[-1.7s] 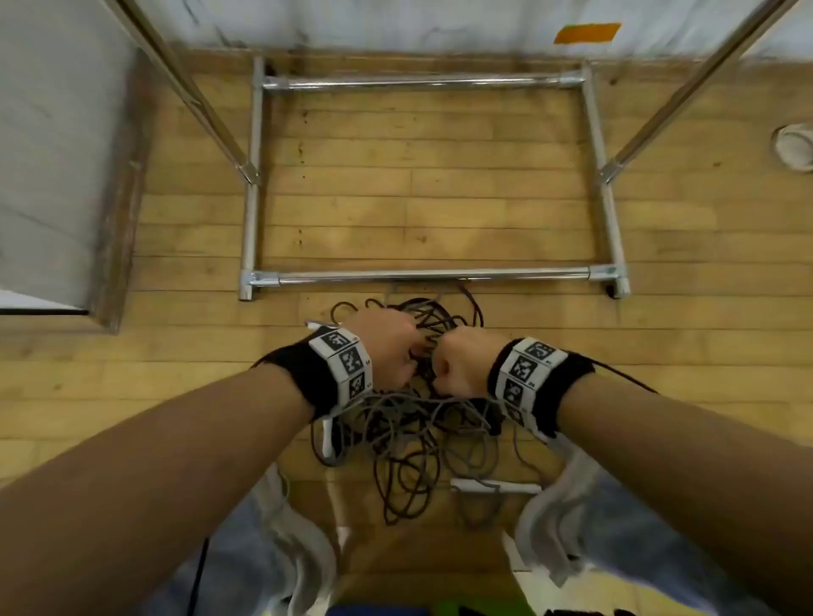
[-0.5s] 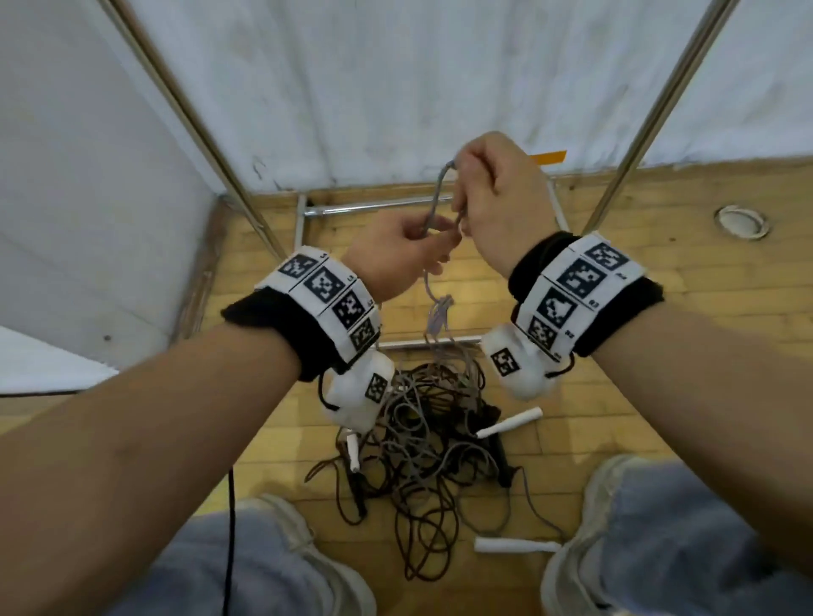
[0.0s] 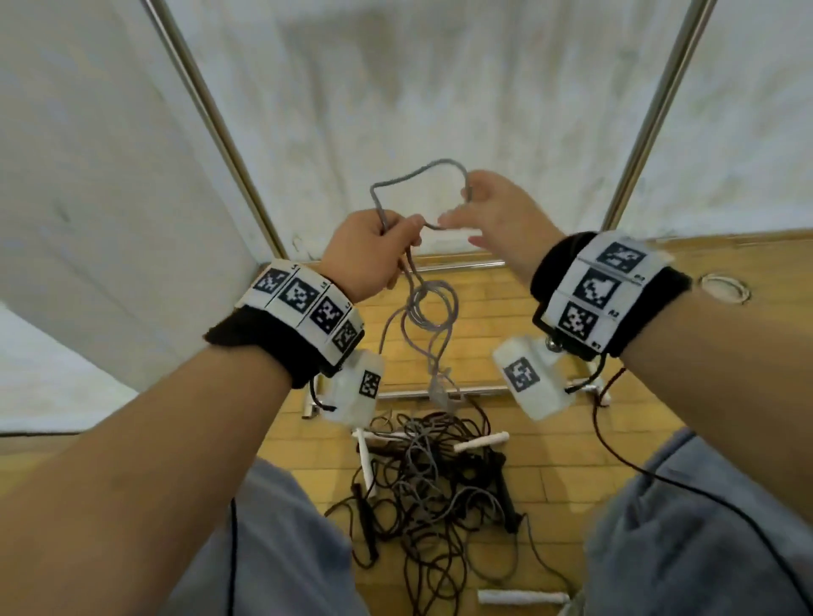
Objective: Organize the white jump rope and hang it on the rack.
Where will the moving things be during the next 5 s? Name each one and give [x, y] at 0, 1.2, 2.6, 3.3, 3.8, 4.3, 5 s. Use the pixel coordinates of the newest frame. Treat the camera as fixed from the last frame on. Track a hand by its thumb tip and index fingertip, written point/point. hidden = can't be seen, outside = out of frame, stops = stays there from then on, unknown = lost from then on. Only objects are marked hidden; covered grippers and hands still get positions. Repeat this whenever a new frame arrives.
gray jump rope with white handles: [429, 307] [449, 316] [448, 307] [465, 315] [458, 317] [458, 326] [472, 323]
left hand: [418, 212]/[416, 246] [368, 152]/[389, 188] [408, 198]/[421, 213] [417, 193]/[408, 244] [475, 222]/[474, 265] [463, 249]/[460, 264] [446, 232]/[438, 275]
right hand: [434, 214]/[449, 190] [425, 275]/[436, 311] [430, 326]/[433, 305] [467, 266]/[459, 279] [463, 264]/[455, 279] [438, 279]/[437, 296] [447, 272]/[459, 304]

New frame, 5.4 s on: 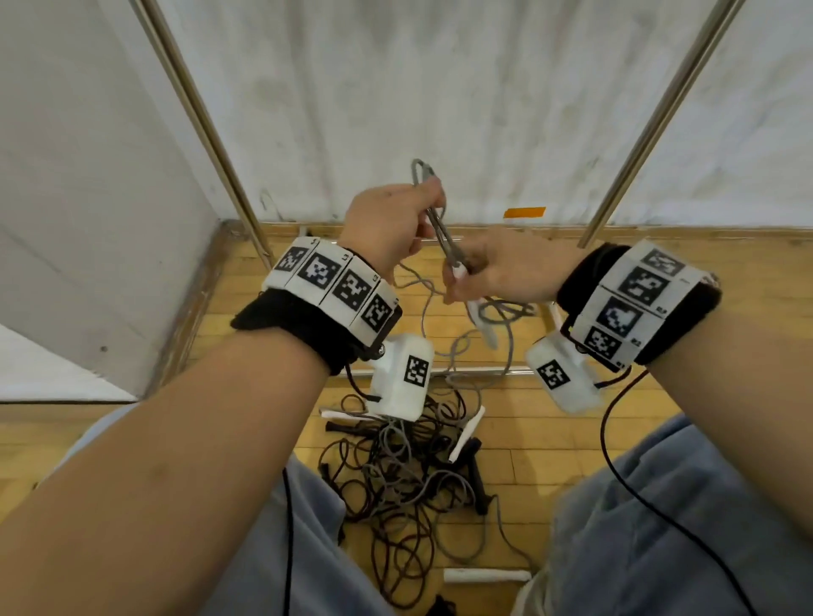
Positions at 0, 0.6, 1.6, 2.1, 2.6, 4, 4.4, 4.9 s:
gray jump rope with white handles: [473, 302] [425, 286] [374, 263] [447, 293] [438, 290] [456, 268] [421, 269] [441, 302]
left hand: [434, 179]/[445, 207] [424, 155]/[429, 185] [328, 135]/[351, 167] [462, 265]/[468, 259] [450, 291]/[429, 308] [482, 265]/[473, 281] [421, 192]/[420, 221] [443, 203]/[444, 228]
right hand: [442, 295]/[450, 297] [405, 274]/[429, 283] [445, 315]/[463, 332] [486, 183]/[487, 212] [567, 150]/[555, 177] [539, 120]/[531, 152] [417, 301]/[416, 302] [481, 182]/[471, 207]

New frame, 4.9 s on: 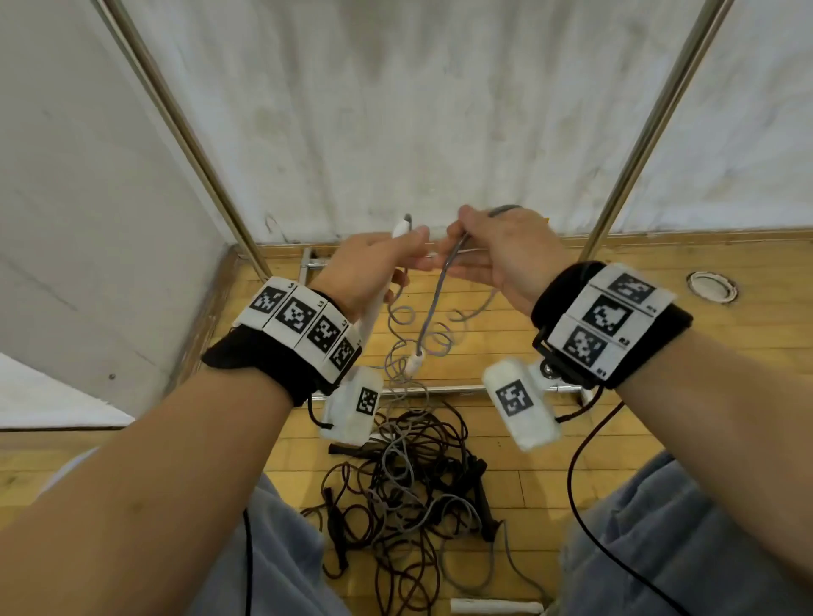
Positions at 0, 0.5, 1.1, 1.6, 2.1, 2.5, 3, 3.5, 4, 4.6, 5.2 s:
gray jump rope with white handles: [424, 328] [425, 327] [413, 311] [422, 290] [421, 264] [426, 230] [391, 200] [384, 195] [302, 184] [346, 227] [444, 292]
left hand: [423, 228]/[426, 253] [452, 271]/[449, 297] [421, 238]/[427, 251] [426, 313]/[428, 308] [417, 292]/[408, 300] [414, 271]/[401, 261] [396, 213]/[397, 225] [392, 195]/[399, 203] [324, 184]/[321, 192] [350, 229]/[329, 236] [406, 315]/[421, 306]
right hand: [459, 207]/[449, 232] [500, 192]/[489, 205] [429, 281]/[434, 291] [464, 204]/[476, 229] [449, 211]/[460, 235] [495, 170]/[480, 180] [424, 251]/[417, 263] [417, 246]/[418, 292] [395, 298]/[402, 329] [433, 246]/[433, 271] [447, 220]/[457, 239]

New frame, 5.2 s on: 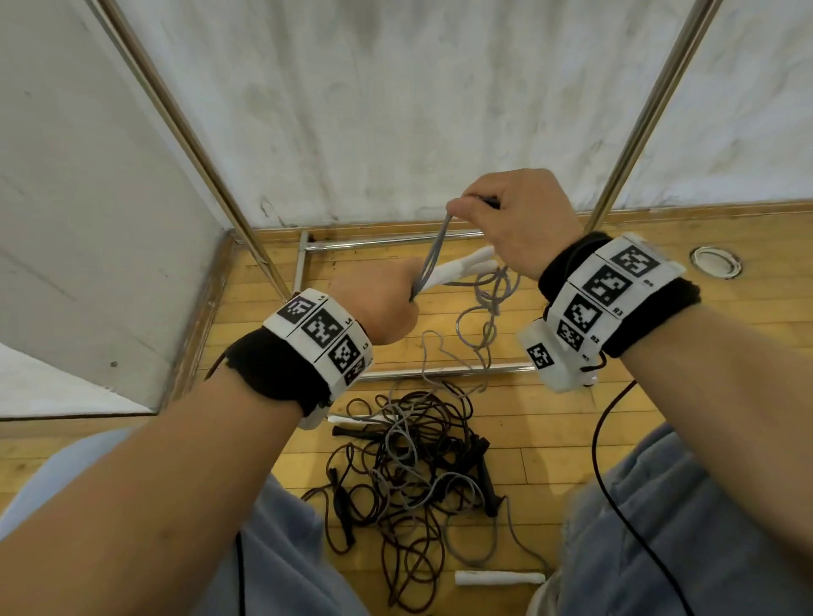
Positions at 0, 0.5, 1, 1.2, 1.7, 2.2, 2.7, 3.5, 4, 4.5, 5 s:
gray jump rope with white handles: [445, 271] [427, 205] [378, 198] [391, 216] [396, 221] [371, 254] [444, 257] [372, 194] [387, 218] [401, 250] [445, 276]
left hand: [406, 295]/[421, 285] [419, 245]/[421, 227] [380, 223]/[362, 204] [386, 254]/[366, 225] [378, 247]/[366, 227] [340, 276]/[330, 255] [419, 287]/[411, 275] [371, 220]/[351, 206] [365, 240]/[357, 225] [390, 260]/[369, 258] [419, 297]/[411, 284]
right hand: [447, 195]/[458, 216] [456, 203]/[458, 217] [394, 265]/[421, 292] [406, 250]/[416, 287] [386, 261]/[399, 296] [438, 244]/[439, 270] [464, 199]/[468, 217] [385, 243]/[406, 303] [410, 256]/[435, 287] [399, 261]/[416, 288] [443, 221]/[491, 232]

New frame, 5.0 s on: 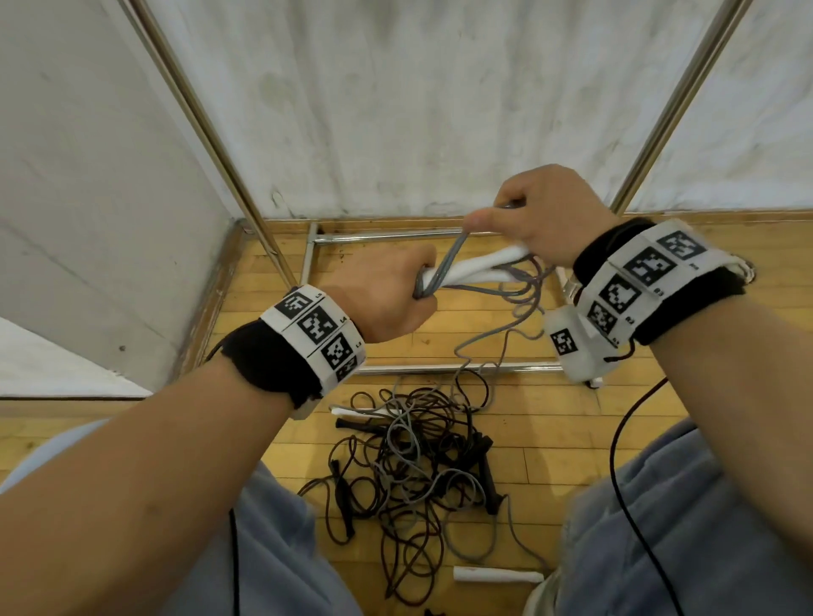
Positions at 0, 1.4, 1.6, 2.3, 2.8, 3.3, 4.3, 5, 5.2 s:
gray jump rope with white handles: [457, 272] [407, 185] [410, 178] [394, 209] [421, 271] [442, 281] [427, 212] [403, 225] [415, 248]
left hand: [430, 292]/[423, 278] [407, 208]/[390, 189] [408, 202]/[389, 192] [381, 223]/[378, 196] [425, 278]/[401, 285] [408, 286]/[410, 287] [430, 220]/[415, 203] [389, 240]/[385, 218] [395, 261]/[393, 244]
right hand: [458, 216]/[506, 229] [407, 235]/[418, 290] [419, 235]/[425, 250] [422, 258]/[441, 271] [409, 278]/[451, 297] [441, 233]/[477, 242] [421, 266]/[426, 292] [427, 260]/[465, 276] [429, 260]/[453, 274]

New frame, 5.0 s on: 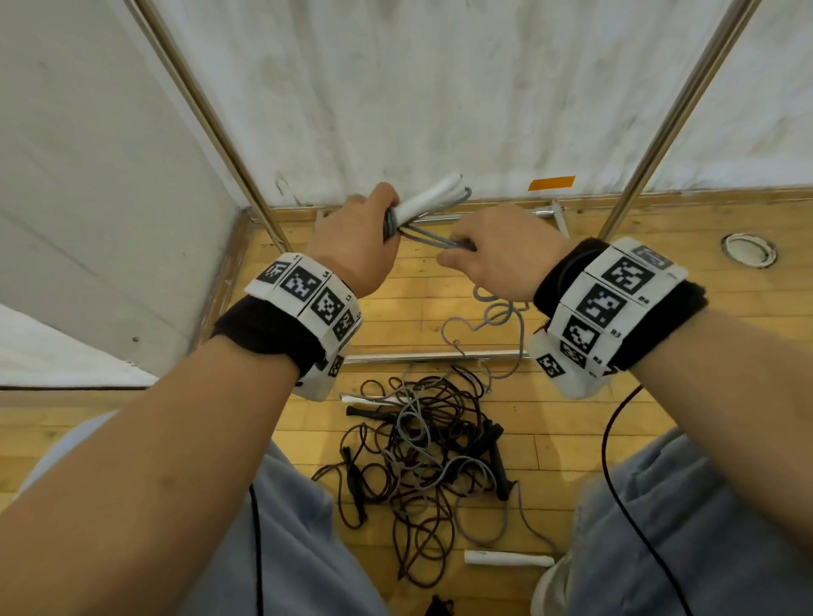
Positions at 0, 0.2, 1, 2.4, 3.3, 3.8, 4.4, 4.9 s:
gray jump rope with white handles: [410, 212] [423, 235] [455, 256] [416, 208] [469, 258] [450, 182] [462, 179] [420, 182]
left hand: [397, 227]/[392, 204] [402, 249]/[401, 232] [441, 274]/[445, 265] [411, 222]/[397, 199] [463, 267]/[456, 263] [456, 191]/[437, 210] [464, 183]/[449, 173] [423, 191]/[406, 179]
right hand: [436, 247]/[475, 263] [438, 247]/[463, 261] [465, 226]/[507, 244] [429, 228]/[464, 264] [462, 202]/[509, 239] [456, 195]/[443, 234] [441, 258]/[442, 243] [440, 225]/[454, 257]

